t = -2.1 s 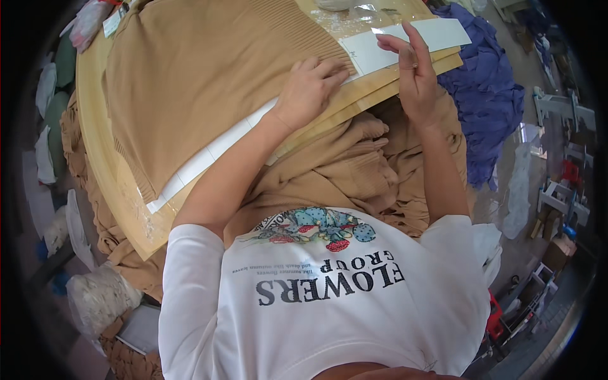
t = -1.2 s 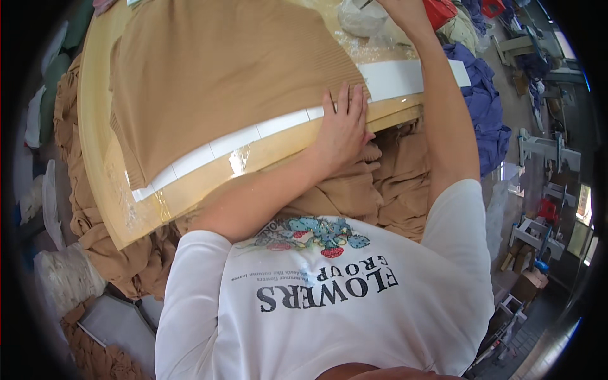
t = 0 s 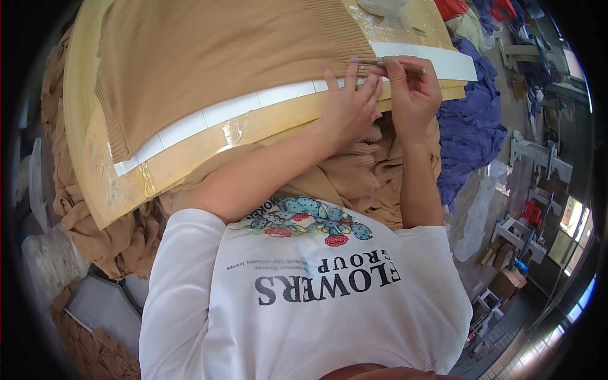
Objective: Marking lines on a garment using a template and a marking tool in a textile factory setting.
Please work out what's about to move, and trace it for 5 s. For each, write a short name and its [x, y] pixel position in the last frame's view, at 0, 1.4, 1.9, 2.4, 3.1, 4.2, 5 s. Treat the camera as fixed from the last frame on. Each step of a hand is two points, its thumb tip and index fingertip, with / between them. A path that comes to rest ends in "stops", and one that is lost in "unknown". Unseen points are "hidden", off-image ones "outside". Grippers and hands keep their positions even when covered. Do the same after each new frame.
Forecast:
tan knit sweater: [223, 52] [226, 47] [217, 38] [161, 9] hidden hidden hidden
tan knit sweater: hidden hidden hidden hidden [215, 191] [191, 242] [267, 191]
thin marking tool: [389, 65] [163, 105] outside hidden hidden hidden hidden
left hand: [375, 114]/[378, 83] [399, 111]/[392, 80] [387, 103]/[391, 58] [92, 14]/[97, 14] [153, 216]/[143, 208] [94, 236]/[99, 216] [233, 162]/[230, 159]
right hand: [387, 63]/[393, 61] [159, 112]/[159, 101] outside outside [283, 194]/[272, 185] [160, 221]/[125, 190] [249, 252]/[245, 247]

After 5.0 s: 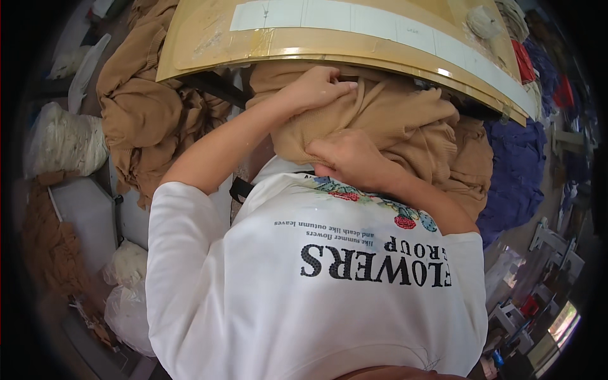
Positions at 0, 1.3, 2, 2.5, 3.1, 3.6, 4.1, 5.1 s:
tan knit sweater: [366, 119] [289, 83] [357, 70] [351, 70] [362, 85] [380, 63] [379, 60] [376, 68]
thin marking tool: hidden hidden hidden hidden hidden hidden [496, 27] [488, 68]
left hand: [345, 81]/[337, 84] [192, 13]/[217, 6] [254, 23]/[256, 26] [249, 16]/[247, 21] outside [458, 87]/[467, 71] [462, 106]/[466, 76] [466, 105]/[470, 74]
right hand: [319, 168]/[321, 156] [417, 129]/[416, 120] [508, 72]/[506, 67] [473, 64]/[475, 64] [466, 74]/[472, 68] [470, 76]/[476, 70] [494, 24]/[498, 23] [491, 67]/[492, 67]

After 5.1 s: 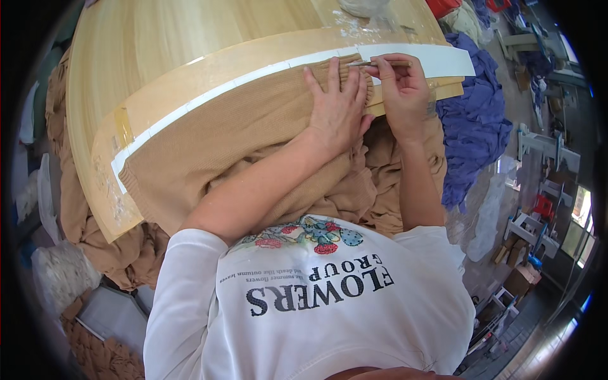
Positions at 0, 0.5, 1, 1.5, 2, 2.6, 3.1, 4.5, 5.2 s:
tan knit sweater: [252, 138] [231, 142] [229, 150] [234, 144] [230, 145] [202, 181] [190, 65] hidden [225, 22]
thin marking tool: [378, 64] [316, 67] [249, 82] [189, 105] [141, 139] hidden hidden hidden hidden
left hand: [369, 115]/[362, 74] [360, 108]/[355, 73] [356, 100]/[358, 69] [387, 99]/[376, 64] [391, 92]/[382, 63] [190, 215]/[180, 205] [240, 202]/[241, 196] unknown
right hand: [382, 62]/[385, 59] [319, 69]/[321, 62] [252, 86]/[251, 78] [185, 114]/[186, 105] [139, 141]/[140, 134] [211, 83]/[200, 78] unknown

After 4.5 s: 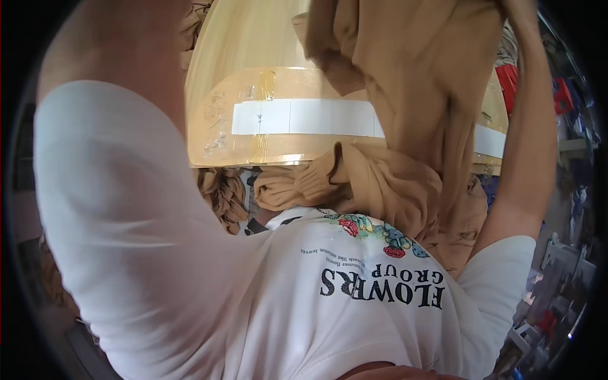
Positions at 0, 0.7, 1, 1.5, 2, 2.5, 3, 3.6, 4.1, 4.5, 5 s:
tan knit sweater: hidden [392, 63] [386, 51] [341, 70] [333, 81] [335, 83] [356, 89] [372, 86] [371, 78] [359, 89] [357, 88]
thin marking tool: hidden hidden hidden [453, 101] [458, 117] [458, 121] [461, 127] [500, 148] [487, 83] [484, 106] [476, 142]

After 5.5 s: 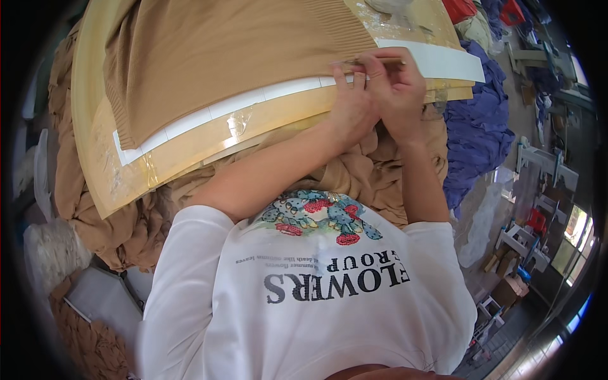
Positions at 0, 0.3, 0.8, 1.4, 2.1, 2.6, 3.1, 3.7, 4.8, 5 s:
tan knit sweater: [233, 52] [230, 55] [230, 54] [236, 41] [215, 32] [69, 136] hidden hidden hidden hidden
tan knit sweater: [333, 176] [333, 176] [333, 176] [333, 176] [333, 176] [333, 176] [242, 167] [267, 172] [293, 240] [299, 275]
thin marking tool: [374, 62] [340, 60] [250, 66] [162, 97] outside hidden hidden hidden hidden hidden
left hand: [368, 97]/[375, 71] [364, 87]/[378, 68] [386, 92]/[386, 70] [403, 99]/[400, 75] [198, 1]/outside unknown
right hand: [369, 58]/[372, 54] [328, 56]/[334, 54] [239, 69]/[247, 62] [154, 107]/[161, 97] outside [381, 72]/[369, 39] [297, 163]/[279, 149] [305, 138]/[286, 116] [319, 153]/[337, 65] [167, 344]/[92, 287]

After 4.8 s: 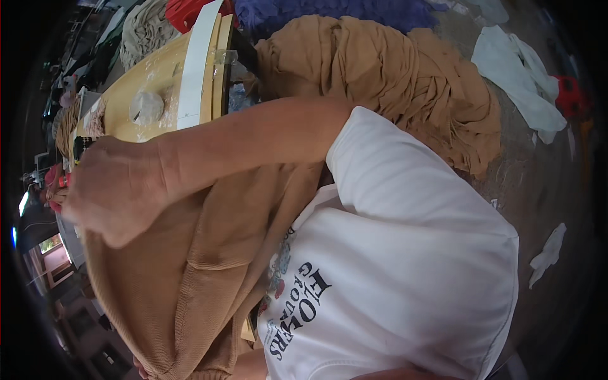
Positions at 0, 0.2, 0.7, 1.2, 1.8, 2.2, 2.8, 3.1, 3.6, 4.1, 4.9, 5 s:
tan knit sweater: [204, 256] [236, 265] [266, 269] [261, 248] [242, 214] [252, 206] [249, 207] [253, 210] [256, 198] [247, 208] stops
left hand: [95, 276]/[96, 264] [86, 300]/[85, 293] outside [224, 321]/[219, 315] [211, 295]/[212, 290] [212, 283]/[215, 284] [206, 293]/[208, 291] [211, 291]/[212, 291] [191, 261]/[184, 261] [223, 124]/[198, 121] [227, 116]/[201, 114] [225, 116]/[201, 112]
right hand: [146, 238]/[126, 225] [204, 351]/[171, 340] [229, 216]/[228, 210] [228, 238]/[220, 221] [178, 87]/[180, 88] [187, 102]/[192, 99] [198, 98]/[198, 96] [198, 101]/[198, 99] [201, 116]/[199, 109] [198, 107]/[194, 101] [130, 98]/[136, 97] [125, 92]/[132, 93]

